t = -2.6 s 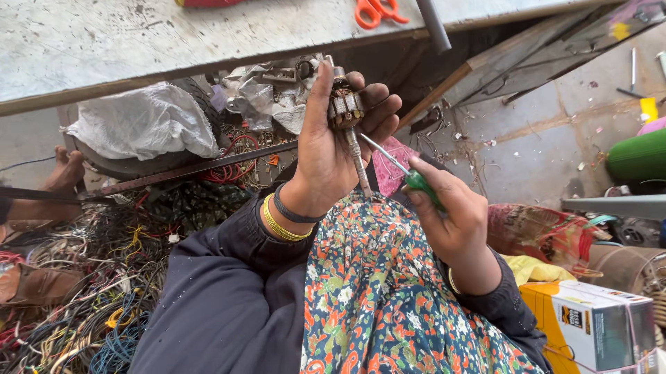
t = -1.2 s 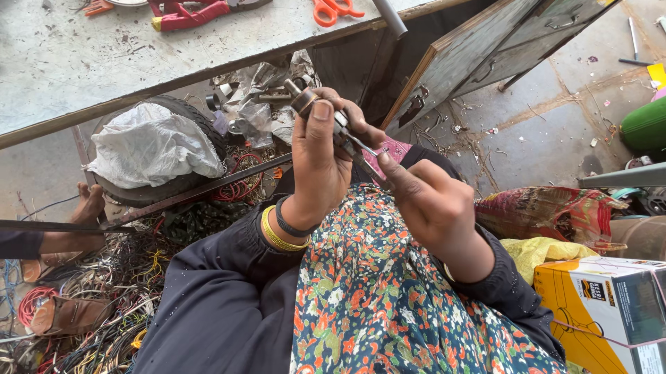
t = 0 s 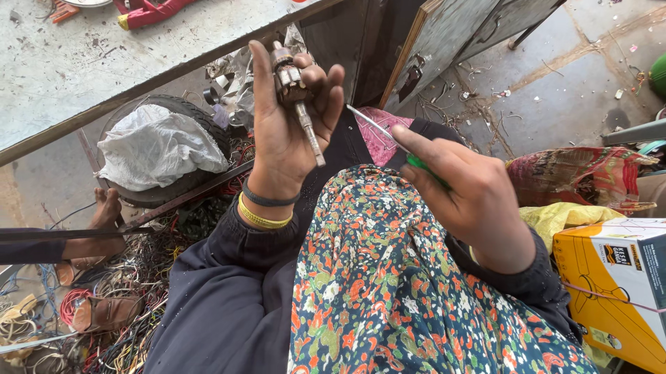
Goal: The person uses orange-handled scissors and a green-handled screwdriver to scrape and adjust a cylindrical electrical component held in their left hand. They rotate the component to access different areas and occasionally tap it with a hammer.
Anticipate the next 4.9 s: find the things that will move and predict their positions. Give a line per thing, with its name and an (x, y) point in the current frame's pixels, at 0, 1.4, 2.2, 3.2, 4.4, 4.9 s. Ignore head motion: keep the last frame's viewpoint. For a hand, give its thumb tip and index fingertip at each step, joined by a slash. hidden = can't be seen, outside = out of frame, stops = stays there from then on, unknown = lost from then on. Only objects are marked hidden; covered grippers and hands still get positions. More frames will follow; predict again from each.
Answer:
metal motor armature with shaft: (290, 84) (331, 109) (325, 96) (340, 111) (379, 139) (381, 137)
green-handled screwdriver: (404, 149) (397, 142) (377, 132) (387, 135) (417, 113) (414, 117)
left hand: (246, 49)/(296, 67) (366, 107)/(353, 96) (303, 68)/(335, 87) (339, 87)/(348, 93) (368, 96)/(397, 126) (371, 103)/(393, 122)
right hand: (405, 173)/(397, 128) (407, 172)/(394, 136) (386, 160)/(375, 121) (404, 164)/(385, 128) (394, 136)/(394, 124) (384, 144)/(391, 126)

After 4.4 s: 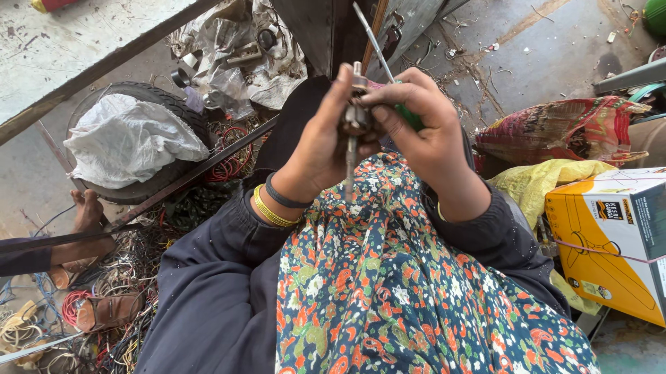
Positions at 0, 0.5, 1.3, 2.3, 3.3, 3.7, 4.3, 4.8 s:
metal motor armature with shaft: (355, 117) (356, 115) (333, 84) (300, 78) (308, 87) (307, 83) (333, 89) (372, 103)
green-handled screwdriver: (393, 85) (391, 90) (382, 104) (358, 118) (361, 126) (359, 123) (385, 128) (415, 104)
left hand: (338, 70)/(374, 101) (342, 77)/(370, 97) (295, 48)/(344, 61) (270, 41)/(302, 55) (288, 56)/(308, 61) (290, 55)/(303, 60) (330, 56)/(347, 66) (359, 71)/(391, 83)
right hand: (371, 113)/(370, 100) (361, 123)/(366, 103) (382, 119)/(391, 73) (373, 142)/(353, 112) (383, 149)/(356, 121) (370, 152)/(356, 119) (397, 151)/(381, 114) (386, 123)/(400, 96)

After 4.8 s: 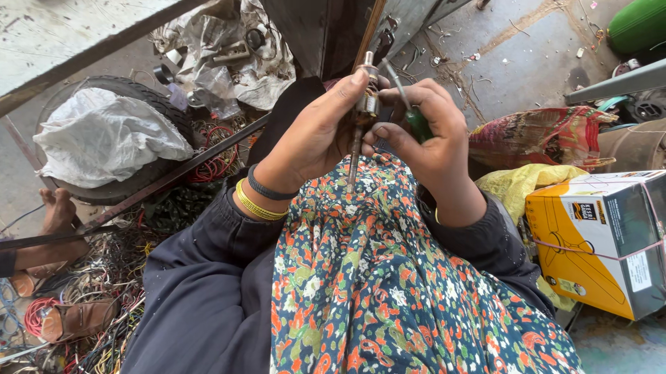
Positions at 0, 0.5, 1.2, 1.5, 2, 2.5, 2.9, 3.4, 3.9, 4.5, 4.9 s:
metal motor armature with shaft: (365, 105) (371, 105) (319, 77) (319, 76) (317, 80) (312, 87) (306, 85) (306, 81) (322, 91) (314, 90) (316, 94)
green-handled screwdriver: (408, 107) (426, 102) (376, 125) (364, 120) (364, 124) (356, 133) (355, 136) (360, 132) (374, 149) (371, 147) (368, 142)
left hand: (354, 72)/(384, 86) (360, 73)/(389, 89) (277, 40)/(331, 42) (276, 43)/(325, 45) (289, 41)/(333, 48) (283, 61)/(320, 58) (277, 62)/(308, 57) (278, 50)/(310, 51) (293, 52)/(337, 53) (264, 35)/(335, 47) (280, 36)/(340, 28)
right hand: (379, 125)/(393, 99) (400, 105)/(396, 99) (369, 143)/(365, 97) (370, 142)/(355, 108) (375, 142)/(354, 115) (367, 155)/(346, 128) (361, 157)/(350, 129) (359, 150)/(351, 116) (380, 164)/(367, 139) (372, 169)/(363, 131) (371, 169)/(364, 133)

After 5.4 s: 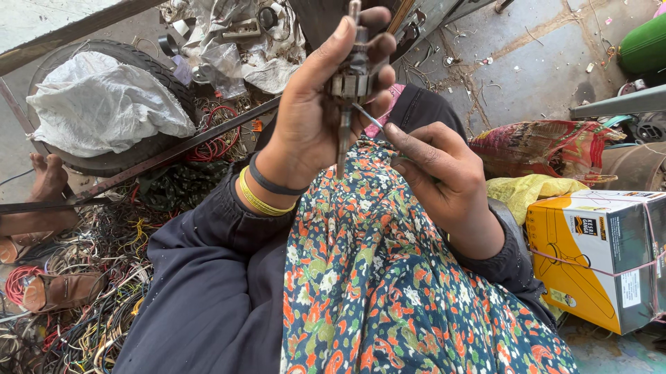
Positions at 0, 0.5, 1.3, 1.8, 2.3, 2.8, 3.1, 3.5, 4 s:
metal motor armature with shaft: (350, 84) (342, 95) (344, 108) (345, 117) (310, 96) (339, 95) (341, 97) (334, 96) (334, 96)
green-handled screwdriver: (393, 136) (389, 143) (386, 150) (392, 172) (376, 167) (385, 138) (384, 138) (384, 164) (386, 163)
left hand: (336, 25)/(379, 17) (346, 29)/(380, 10) (366, 57)/(390, 36) (370, 70)/(387, 48) (338, 70)/(325, 41) (335, 32)/(355, 21) (335, 39)/(354, 30) (336, 62)/(337, 45) (326, 46)/(336, 33)
right hand: (396, 164)/(392, 128) (388, 168)/(383, 136) (385, 167)/(380, 145) (401, 181)/(382, 152) (395, 161)/(372, 143) (380, 161)/(381, 130) (381, 160)/(379, 129) (393, 169)/(377, 138) (389, 173)/(375, 137)

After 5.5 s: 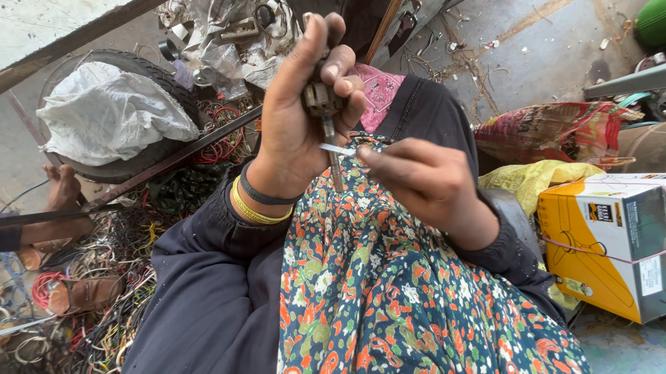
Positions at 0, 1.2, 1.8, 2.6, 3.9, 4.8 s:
metal motor armature with shaft: (322, 97) (348, 99) (349, 102) (386, 138) (344, 96) (347, 97)
green-handled screwdriver: (369, 156) (397, 139) (430, 150) (436, 155) (391, 138) (373, 163)
left hand: (302, 24)/(342, 23) (339, 52)/(356, 49) (333, 37)/(370, 62) (396, 95)/(427, 101) (319, 64)/(362, 59) (348, 120)/(344, 85)
right hand: (375, 176)/(363, 150) (392, 168)/(387, 127) (412, 158)/(420, 139) (398, 154)/(411, 138) (393, 167)/(385, 124) (374, 182)/(366, 133)

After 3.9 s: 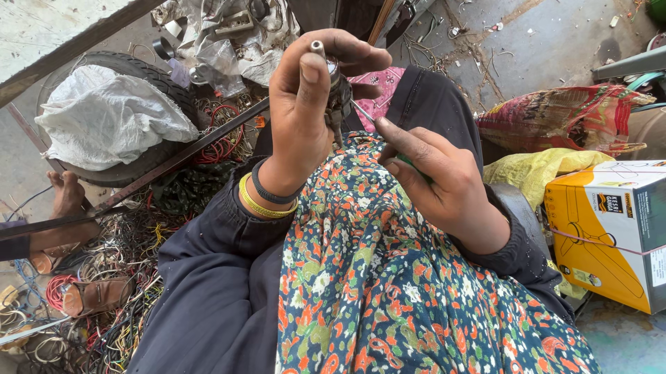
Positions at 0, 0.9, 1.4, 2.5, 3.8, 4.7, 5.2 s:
metal motor armature with shaft: (335, 93) (339, 95) (345, 100) (389, 89) (395, 102) (402, 127) (426, 117)
green-handled screwdriver: (387, 133) (370, 160) (402, 147) (411, 149) (464, 142) (467, 167) (481, 130)
left hand: (306, 62)/(353, 53) (339, 119)/(335, 81) (293, 44)/(353, 34) (386, 91)/(393, 37) (422, 144)/(423, 55) (413, 167)/(437, 105) (436, 153)/(445, 78)
right hand: (390, 163)/(380, 120) (372, 178)/(362, 128) (387, 166)/(394, 118) (386, 160)/(406, 149) (468, 161)/(470, 125) (480, 180)/(468, 164) (438, 145)/(467, 125)

